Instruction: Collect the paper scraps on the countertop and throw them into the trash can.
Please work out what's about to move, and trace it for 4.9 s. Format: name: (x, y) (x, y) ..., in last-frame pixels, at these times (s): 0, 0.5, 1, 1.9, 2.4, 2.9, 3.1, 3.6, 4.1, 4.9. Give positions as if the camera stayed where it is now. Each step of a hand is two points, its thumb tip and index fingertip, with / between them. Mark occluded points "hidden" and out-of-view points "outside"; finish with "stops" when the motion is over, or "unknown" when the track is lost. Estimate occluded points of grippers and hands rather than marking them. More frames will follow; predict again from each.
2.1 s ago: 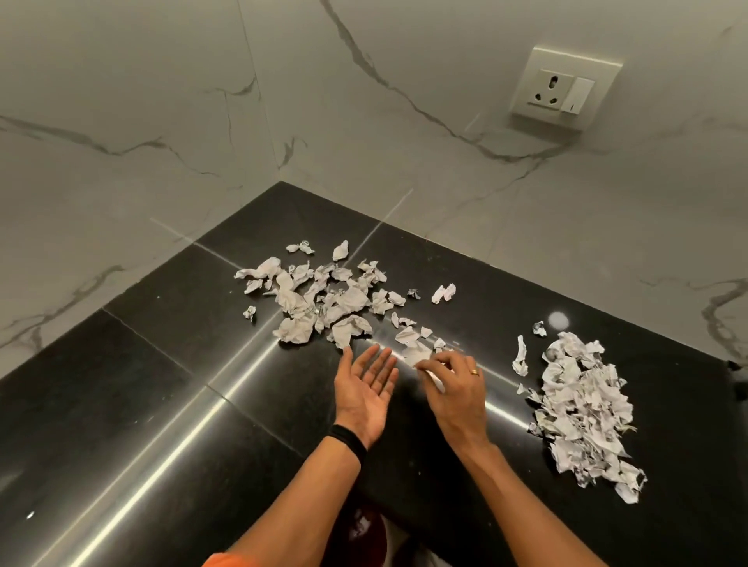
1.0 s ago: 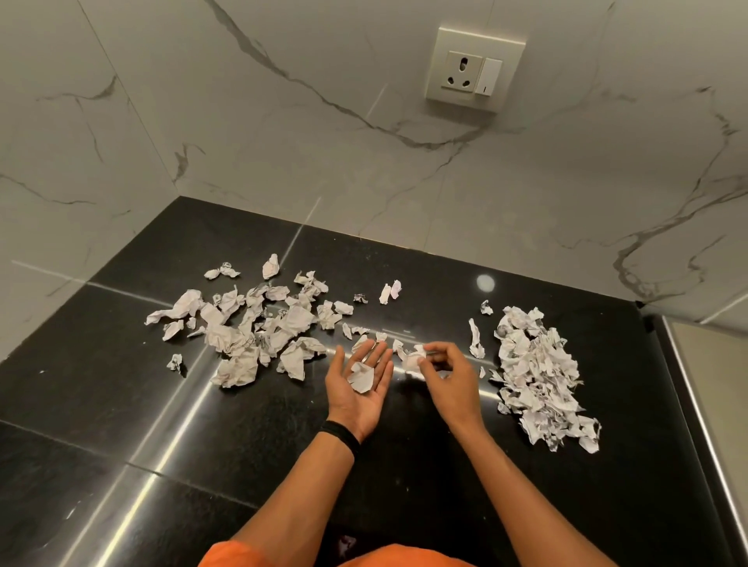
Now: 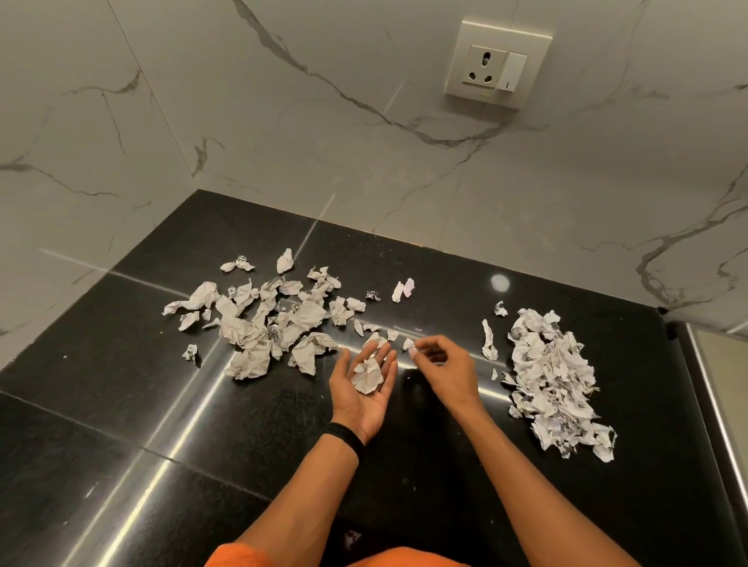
bunch of crumpled white paper scraps: (367, 375) (366, 369) (360, 371) (350, 368) (344, 365) (332, 371) (336, 369) (336, 360) (333, 361) (323, 364)
left hand: (353, 353)/(380, 350) (357, 351)/(380, 345) (349, 353)/(374, 347) (336, 349)/(361, 343) (327, 350)/(352, 340) (316, 355)/(340, 344) (320, 352)/(343, 342) (321, 349)/(342, 340) (318, 348)/(337, 338) (305, 349)/(326, 338)
right hand: (412, 352)/(414, 347) (408, 339)/(407, 332) (383, 348)/(381, 338) (380, 332)/(379, 330) (383, 330)/(381, 321) (376, 348)/(378, 345) (378, 338)/(381, 338) (363, 328)/(362, 318) (362, 326)/(363, 323) (360, 331)/(358, 330)

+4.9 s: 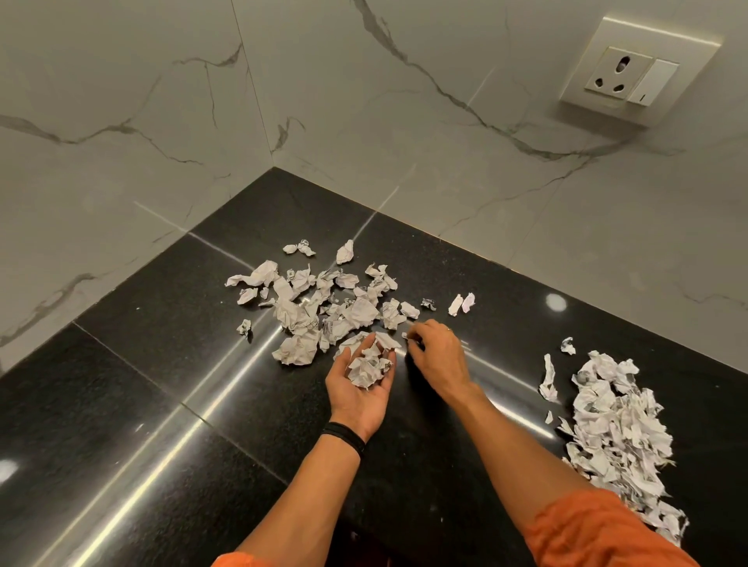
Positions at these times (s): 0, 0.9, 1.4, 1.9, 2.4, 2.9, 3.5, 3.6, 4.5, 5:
bunch of crumpled white paper scraps: (368, 367) (294, 402) (295, 396) (253, 411) (226, 414) (250, 395) (238, 429) (236, 452) outside outside
left hand: (354, 348)/(375, 341) (286, 381)/(311, 365) (290, 373)/(315, 357) (244, 391)/(273, 369) (218, 397)/(250, 376) (240, 374)/(272, 356) (257, 389)/(289, 376) (256, 404)/(292, 387) outside outside
right hand: (410, 341)/(408, 339) (365, 349)/(368, 338) (312, 379)/(325, 358) (299, 353)/(298, 335) (284, 344)/(293, 332) (277, 336)/(283, 328) (242, 432)/(263, 371) (239, 448)/(267, 385) outside outside

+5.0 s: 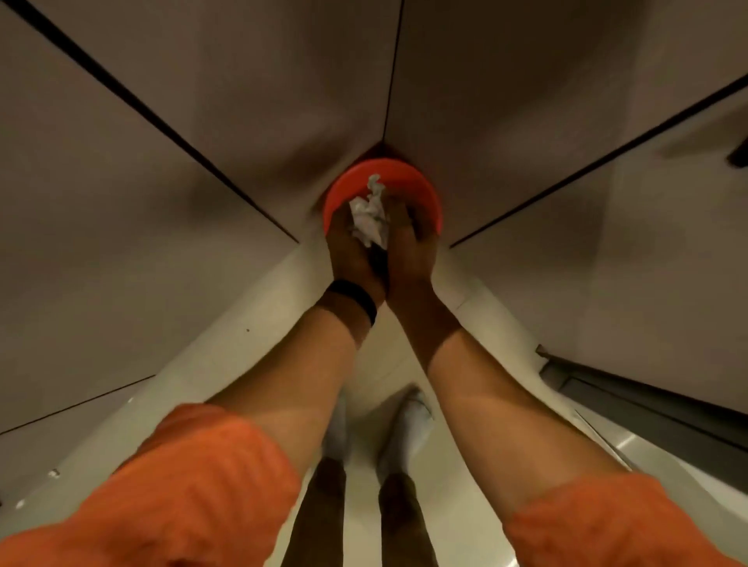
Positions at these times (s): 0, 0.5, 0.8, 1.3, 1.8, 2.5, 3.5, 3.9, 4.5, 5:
bunch of crumpled white paper scraps: (369, 216) (377, 214) (387, 229) (387, 229) (387, 229) hidden hidden hidden hidden hidden
left hand: (352, 203)/(384, 204) (354, 202)/(383, 203) (353, 206)/(383, 204) outside unknown
right hand: (385, 204)/(387, 202) (402, 207)/(395, 206) (401, 207)/(396, 205) outside unknown

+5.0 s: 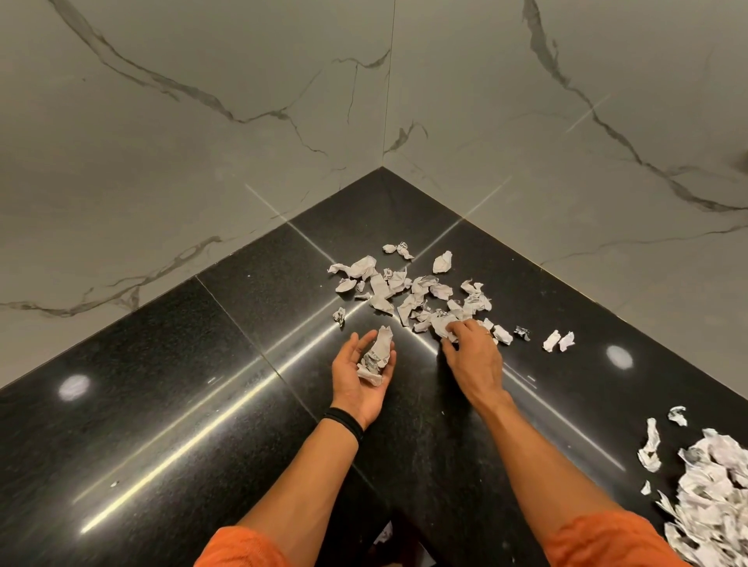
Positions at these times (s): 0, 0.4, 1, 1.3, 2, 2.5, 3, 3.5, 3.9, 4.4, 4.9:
bunch of crumpled white paper scraps: (375, 355) (382, 351) (291, 357) (295, 349) (306, 332) (310, 328) (311, 321) (316, 325) (330, 313) (337, 300) (354, 296)
left hand: (362, 336)/(379, 338) (363, 333)/(383, 337) (277, 342)/(297, 337) (282, 339)/(300, 331) (294, 319)/(314, 317) (297, 312)/(320, 307) (298, 309)/(316, 306) (306, 303)/(332, 298) (318, 300)/(338, 293) (326, 287)/(344, 284) (345, 277)/(364, 274)
right hand: (443, 338)/(449, 329) (393, 359)/(399, 344) (335, 317)/(337, 309) (322, 318)/(321, 312) (353, 284)/(351, 279) (313, 331)/(305, 316) (351, 269)/(352, 263) (321, 336)/(306, 314) (368, 264)/(365, 256) (376, 247)/(374, 246) (356, 264)/(349, 264)

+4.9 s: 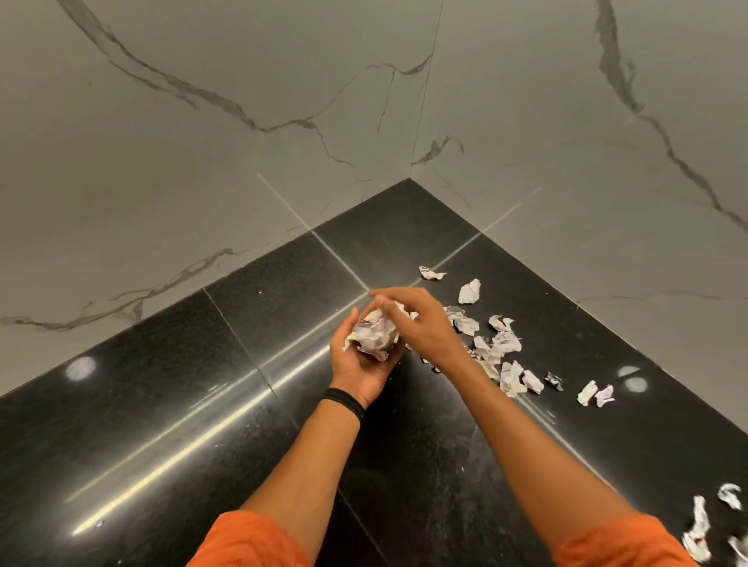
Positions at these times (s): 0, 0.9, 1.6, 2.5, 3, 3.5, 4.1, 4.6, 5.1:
bunch of crumpled white paper scraps: (374, 333) (367, 319) (321, 339) (324, 370) (326, 351) (327, 377) (326, 448) outside outside
left hand: (365, 310)/(386, 306) (357, 304)/(375, 299) (321, 322)/(338, 310) (343, 325)/(360, 320) (337, 320)/(354, 313) (336, 330)/(355, 322) (356, 342)/(373, 335) (372, 400)/(399, 392) outside/(413, 550)
right hand: (379, 300)/(371, 297) (381, 312)/(382, 304) (392, 306)/(386, 293) (349, 336)/(346, 328) (377, 334)/(379, 310) (377, 350)/(384, 331) (382, 347)/(380, 332) (387, 406)/(377, 395) outside

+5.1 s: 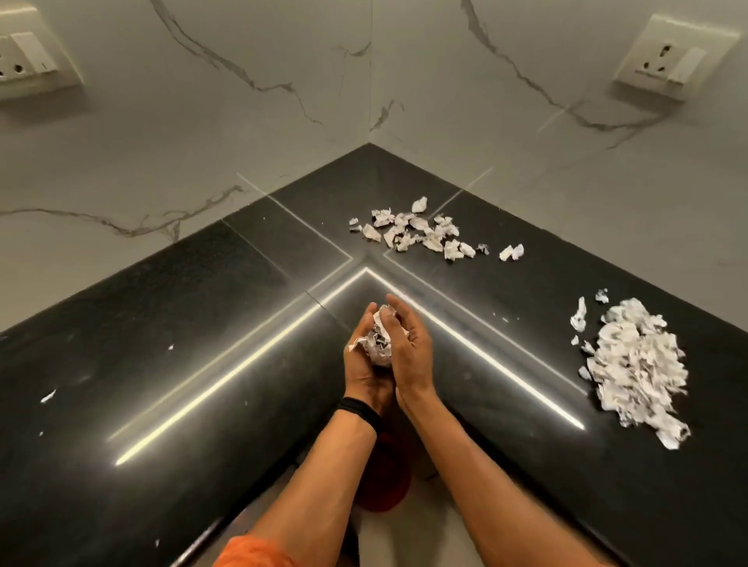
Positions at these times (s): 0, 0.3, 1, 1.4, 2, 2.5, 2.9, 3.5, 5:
bunch of crumpled white paper scraps: (378, 337) (428, 529) (375, 496) (379, 507) (379, 507) (379, 507) (379, 507) hidden hidden
single white paper scrap: (372, 233) (372, 233) (372, 233) (372, 233) (372, 233) (372, 233) (372, 233) (372, 233) (326, 254)
left hand: (377, 316)/(382, 306) (391, 438)/(412, 433) (354, 482)/(363, 472) unknown
right hand: (384, 314)/(386, 300) (393, 439)/(395, 421) (388, 484)/(390, 483) (390, 478)/(387, 475) (384, 473)/(383, 469) (403, 456)/(396, 441) (389, 395)/(380, 385) (351, 268)/(348, 260) (356, 226)/(355, 228)

